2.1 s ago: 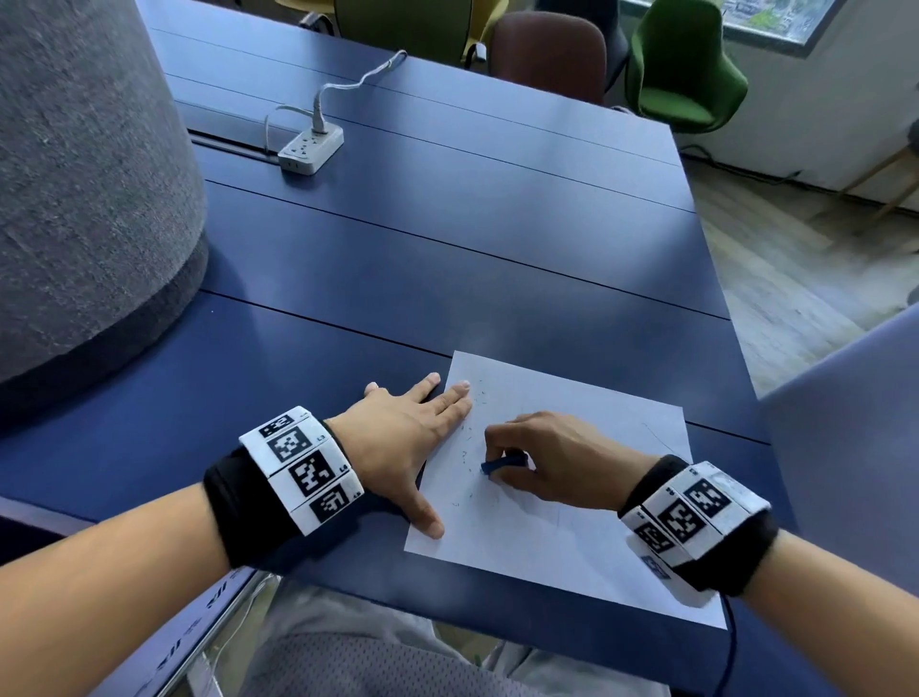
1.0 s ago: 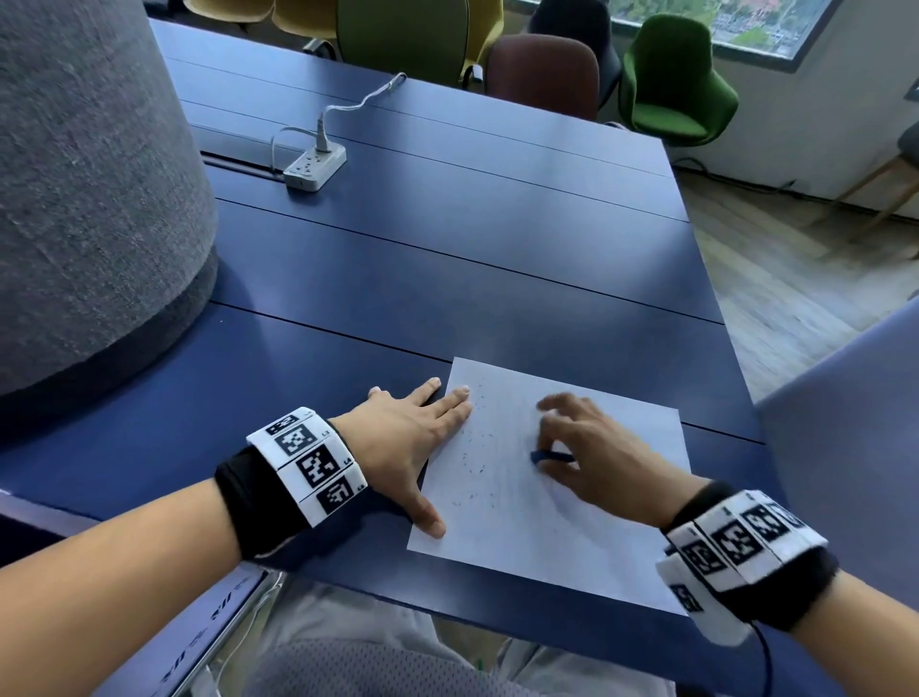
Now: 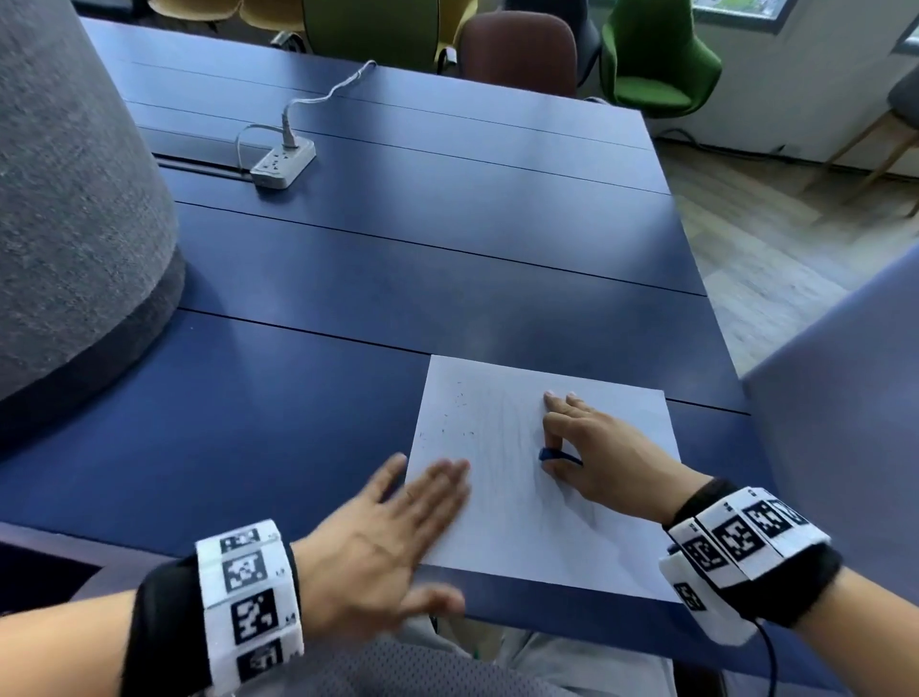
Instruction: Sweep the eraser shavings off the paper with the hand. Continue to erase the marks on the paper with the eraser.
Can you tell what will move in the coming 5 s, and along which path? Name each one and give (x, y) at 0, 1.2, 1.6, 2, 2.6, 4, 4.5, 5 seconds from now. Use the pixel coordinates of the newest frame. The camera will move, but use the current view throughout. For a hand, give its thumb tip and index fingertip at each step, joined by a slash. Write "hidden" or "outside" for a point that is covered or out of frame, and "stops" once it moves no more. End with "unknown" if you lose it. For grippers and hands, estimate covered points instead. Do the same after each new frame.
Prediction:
blue eraser: (556, 456) (554, 456) (554, 455) (555, 455) (500, 376) (484, 387) (482, 417) (480, 419)
left hand: (469, 590)/(455, 481) (479, 460)/(451, 378) (491, 433)/(454, 361) (479, 436)/(444, 365) (464, 459)/(472, 370) (448, 488)/(466, 364) stops
right hand: (544, 460)/(559, 455) (547, 458)/(561, 455) (546, 458)/(559, 455) (547, 459)/(560, 457) (503, 378)/(501, 382) (481, 391)/(493, 389) (480, 419)/(492, 418) (477, 422)/(492, 421)

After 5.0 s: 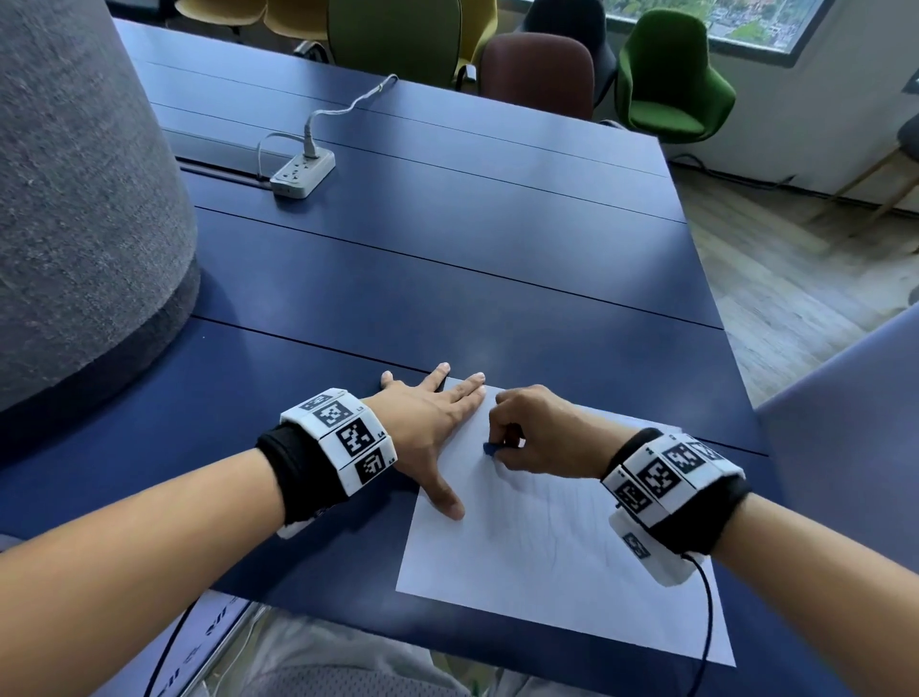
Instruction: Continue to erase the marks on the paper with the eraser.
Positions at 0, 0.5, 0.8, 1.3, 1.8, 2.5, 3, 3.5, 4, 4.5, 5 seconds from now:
blue eraser: (494, 448) (495, 457) (501, 466) (496, 514) (493, 537) (491, 531) (492, 498) (495, 482) (505, 443) (504, 400) (508, 420)
right hand: (491, 451)/(506, 450) (496, 457)/(511, 458) (501, 471)/(515, 472) (502, 513)/(510, 512) (499, 537)/(505, 535) (499, 537)/(504, 534) (501, 503)/(508, 499) (500, 488)/(513, 484) (511, 450)/(522, 446) (506, 404)/(520, 405) (512, 422)/(526, 421)

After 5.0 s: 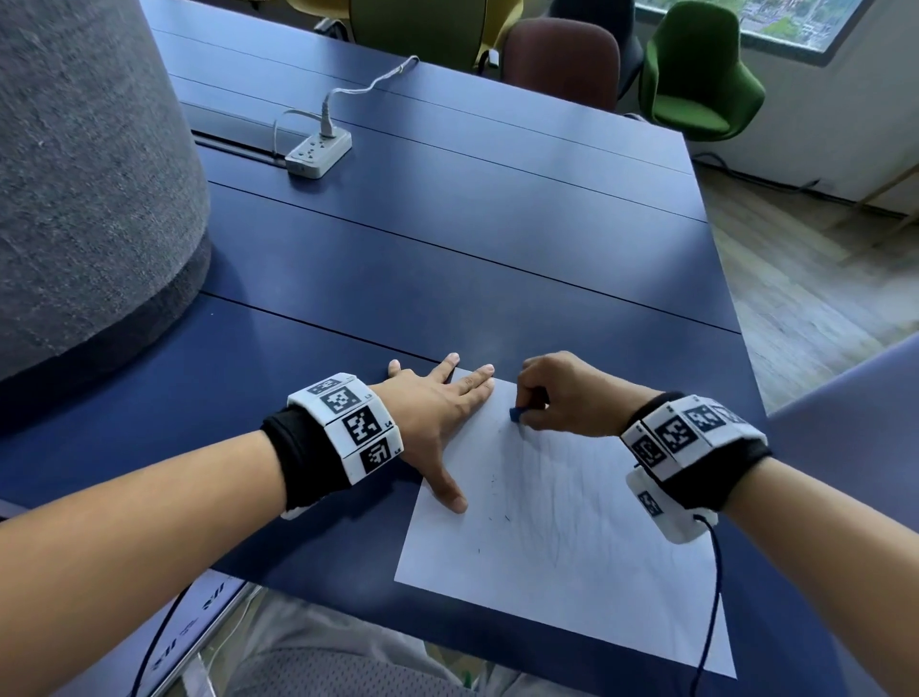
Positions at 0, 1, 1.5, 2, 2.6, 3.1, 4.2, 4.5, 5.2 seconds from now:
blue eraser: (517, 414) (519, 419) (511, 462) (510, 451) (513, 509) (515, 512) (531, 421) (528, 427) (532, 410)
left hand: (459, 512)/(487, 381) (460, 512)/(488, 382) (460, 512)/(488, 381) (460, 512)/(490, 382) (459, 513)/(489, 382) (459, 512)/(487, 381) (457, 513)/(501, 389) stops
right hand: (520, 416)/(535, 416) (523, 425)/(532, 426) (514, 461)/(527, 460) (513, 456)/(526, 454) (521, 511)/(527, 506) (525, 522)/(531, 518) (533, 424)/(540, 425) (529, 429)/(538, 431) (532, 416)/(543, 416)

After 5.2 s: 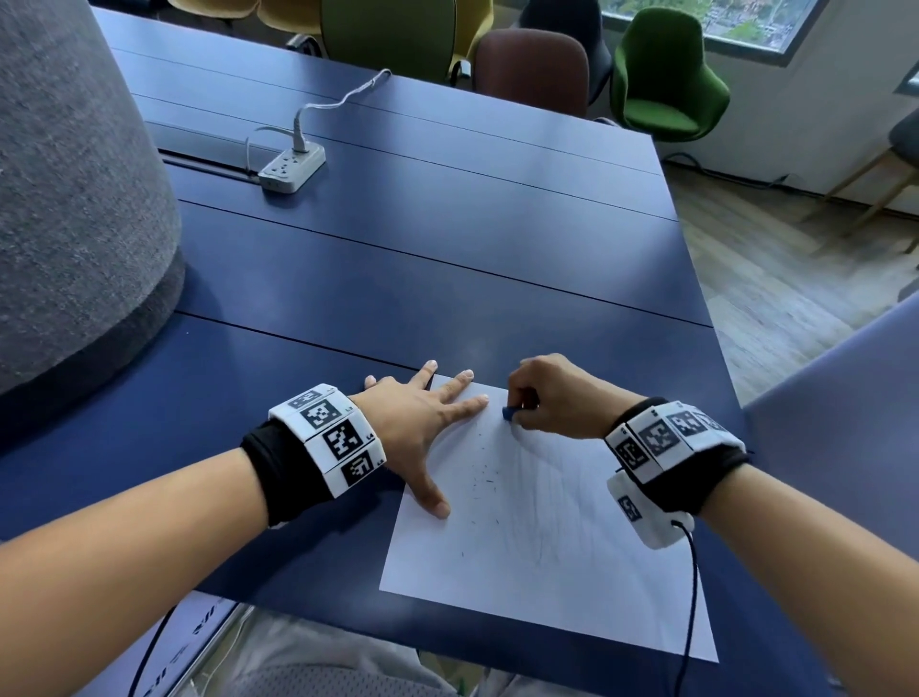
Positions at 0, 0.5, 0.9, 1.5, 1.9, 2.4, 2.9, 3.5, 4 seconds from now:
blue eraser: (510, 412) (511, 449) (507, 453) (505, 488) (503, 477) (508, 531) (510, 456) (517, 436) (525, 417)
right hand: (511, 418)/(521, 418) (517, 454)/(525, 451) (512, 455)/(522, 454) (513, 490)/(522, 485) (508, 482)/(520, 480) (514, 531)/(523, 525) (517, 460)/(528, 456) (523, 440)/(533, 438) (525, 422)/(541, 424)

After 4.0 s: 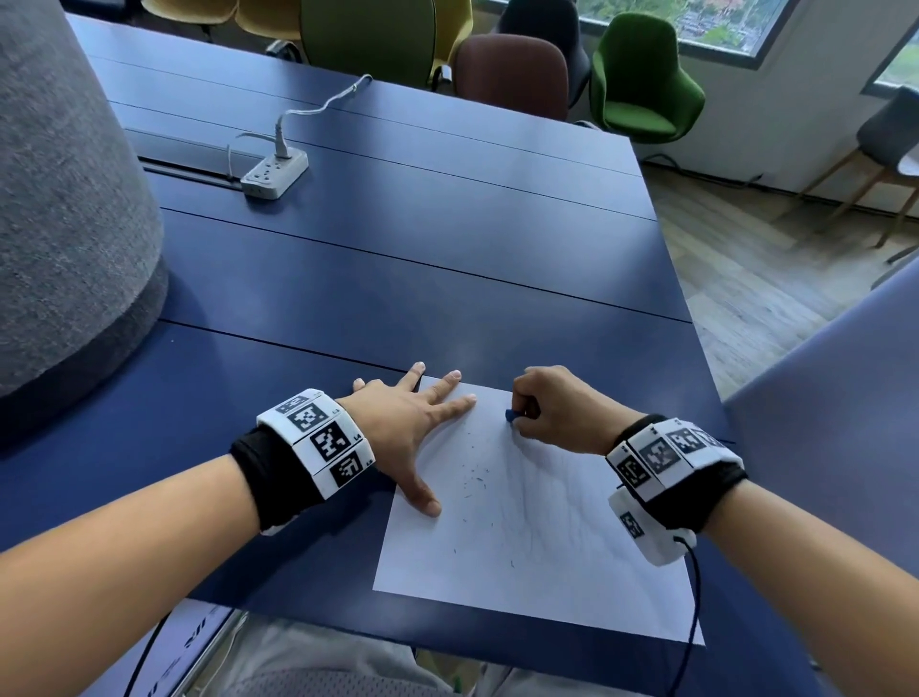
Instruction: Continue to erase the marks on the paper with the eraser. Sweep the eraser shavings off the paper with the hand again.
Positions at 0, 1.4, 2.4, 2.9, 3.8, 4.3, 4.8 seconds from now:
blue eraser: (513, 415) (506, 479) (502, 489) (514, 535) (594, 558) stops
left hand: (433, 518)/(470, 396) (432, 516)/(471, 397) (432, 517)/(469, 396) (431, 515)/(470, 397) (439, 500)/(441, 382) (519, 652)/(529, 524) (493, 604)/(486, 481)
right hand: (513, 420)/(528, 422) (511, 480)/(521, 477) (508, 492)/(517, 491) (520, 537)/(524, 534) (580, 565)/(584, 563) (581, 570)/(589, 570) (583, 570)/(590, 569)

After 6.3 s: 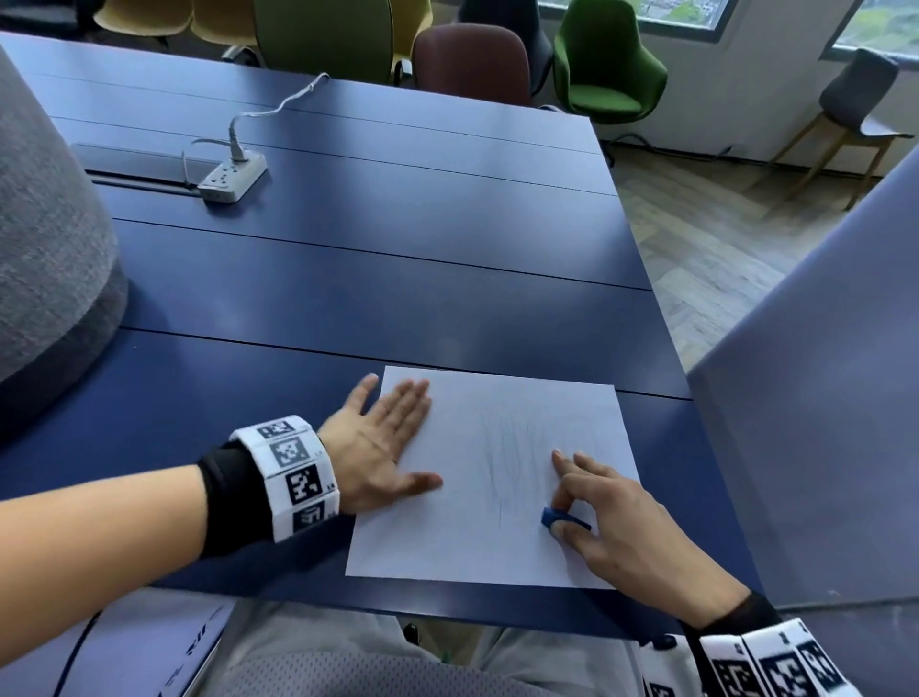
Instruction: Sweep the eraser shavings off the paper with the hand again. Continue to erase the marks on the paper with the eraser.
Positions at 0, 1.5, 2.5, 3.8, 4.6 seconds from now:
blue eraser: (559, 519) (489, 385) (488, 406) (489, 416) (493, 420)
left hand: (445, 477)/(432, 395) (452, 485)/(482, 380) stops
right hand: (547, 523)/(553, 520) (491, 391)/(489, 387) (492, 409)/(489, 407) (493, 418)/(493, 418) (490, 423)/(491, 423)

